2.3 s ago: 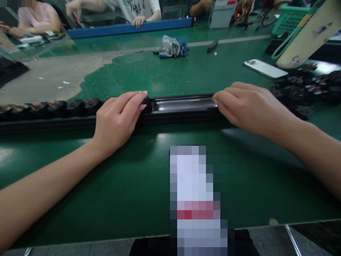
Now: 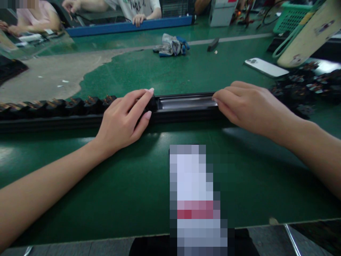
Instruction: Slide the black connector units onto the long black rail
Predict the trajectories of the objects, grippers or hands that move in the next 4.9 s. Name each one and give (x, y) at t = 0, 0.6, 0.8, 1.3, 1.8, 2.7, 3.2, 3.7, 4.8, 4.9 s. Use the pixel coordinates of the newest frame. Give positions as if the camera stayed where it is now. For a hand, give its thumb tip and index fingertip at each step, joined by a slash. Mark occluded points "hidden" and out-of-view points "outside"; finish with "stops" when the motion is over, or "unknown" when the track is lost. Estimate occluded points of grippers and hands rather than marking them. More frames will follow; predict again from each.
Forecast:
black connector unit with copper contacts: (151, 103) (150, 102) (150, 102) (151, 102) (152, 102) (153, 102) (155, 102) (157, 102) (160, 102) (159, 102)
left hand: (152, 115)/(156, 97) (150, 116)/(153, 92) (149, 117)/(153, 93) (149, 117)/(153, 94) (151, 117)/(154, 93) (151, 121)/(158, 92) (154, 122)/(159, 91) (155, 122)/(160, 91) (154, 119)/(162, 91) (154, 118)/(162, 91)

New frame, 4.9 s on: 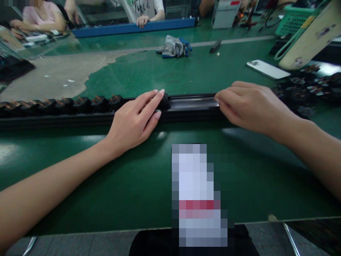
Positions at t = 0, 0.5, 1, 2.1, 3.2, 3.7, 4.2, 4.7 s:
black connector unit with copper contacts: (163, 102) (166, 102) (166, 102) (168, 101) (173, 101) (174, 100) (175, 100) (179, 100)
left hand: (157, 117)/(165, 91) (158, 119)/(167, 91) (159, 120)/(166, 90) (162, 121)/(166, 93) (166, 123)/(172, 96) (162, 120)/(171, 97) (163, 120)/(172, 102) (166, 121)/(175, 102)
right hand: (220, 102)/(217, 110) (217, 103)/(215, 110) (219, 103)/(216, 109) (219, 103)/(215, 109) (217, 104)/(213, 110) (209, 104)/(200, 108) (201, 111)/(188, 102) (194, 117)/(177, 98)

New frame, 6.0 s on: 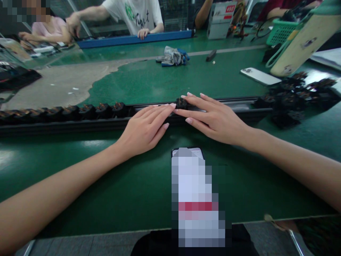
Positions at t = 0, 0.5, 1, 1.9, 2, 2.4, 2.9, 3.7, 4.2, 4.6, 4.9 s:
black connector unit with copper contacts: (119, 110) hidden hidden (115, 107) (115, 107) (127, 108) (139, 109) (147, 108) stops
left hand: (167, 126)/(176, 108) (151, 114)/(155, 92) (138, 111)/(138, 94) (135, 109)/(139, 104) (133, 107)/(136, 103) (135, 108)/(130, 110) (145, 111)/(144, 106) (150, 114)/(149, 101) (147, 114)/(149, 98) (145, 112)/(151, 99) (146, 111)/(151, 101)
right hand: (189, 122)/(173, 110) (191, 122)/(174, 112) (191, 121)/(174, 112) (192, 122)/(174, 112) (192, 122)/(174, 112) (192, 123)/(174, 111) (192, 122)/(174, 111) (194, 120)/(176, 112) (195, 120)/(176, 112) (195, 119)/(178, 112) (194, 119)/(181, 97)

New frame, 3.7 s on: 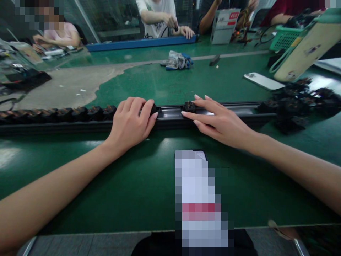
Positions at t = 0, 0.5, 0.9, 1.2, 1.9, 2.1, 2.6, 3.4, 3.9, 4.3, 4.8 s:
black connector unit with copper contacts: (189, 107) (189, 108) (190, 107) (191, 108) (191, 109) (191, 108) (191, 108) (194, 107) (196, 107) stops
right hand: (198, 123)/(180, 115) (199, 122)/(180, 115) (199, 122)/(182, 115) (197, 122)/(185, 100) (187, 112)/(184, 106) (188, 112)/(184, 106) (188, 112)/(184, 105) (190, 112)/(186, 108) (193, 111)/(189, 107) stops

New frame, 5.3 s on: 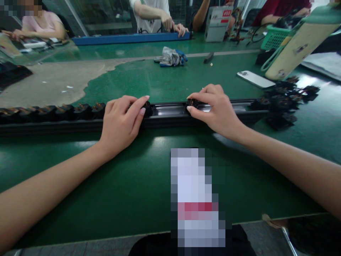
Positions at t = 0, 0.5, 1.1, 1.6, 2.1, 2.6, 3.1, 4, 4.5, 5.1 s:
right hand: (189, 109)/(185, 105) (189, 109)/(185, 105) (190, 109)/(185, 104) (190, 109)/(187, 105) (192, 109)/(188, 104) (191, 109)/(190, 102) (192, 109)/(191, 103) stops

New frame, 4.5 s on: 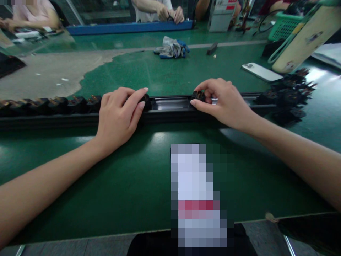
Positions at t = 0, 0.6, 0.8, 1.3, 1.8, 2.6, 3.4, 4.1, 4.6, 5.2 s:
black connector unit with copper contacts: (199, 97) (201, 97) (201, 98) (203, 97) (204, 97) (204, 97) (206, 97) (208, 97) stops
right hand: (189, 102)/(192, 97) (191, 101)/(195, 97) (191, 101)/(196, 97) (192, 101)/(198, 97) (193, 101)/(197, 97) (196, 104)/(199, 98) (196, 104)/(201, 98) (197, 103)/(202, 96) (199, 102)/(204, 97) (203, 102)/(207, 96)

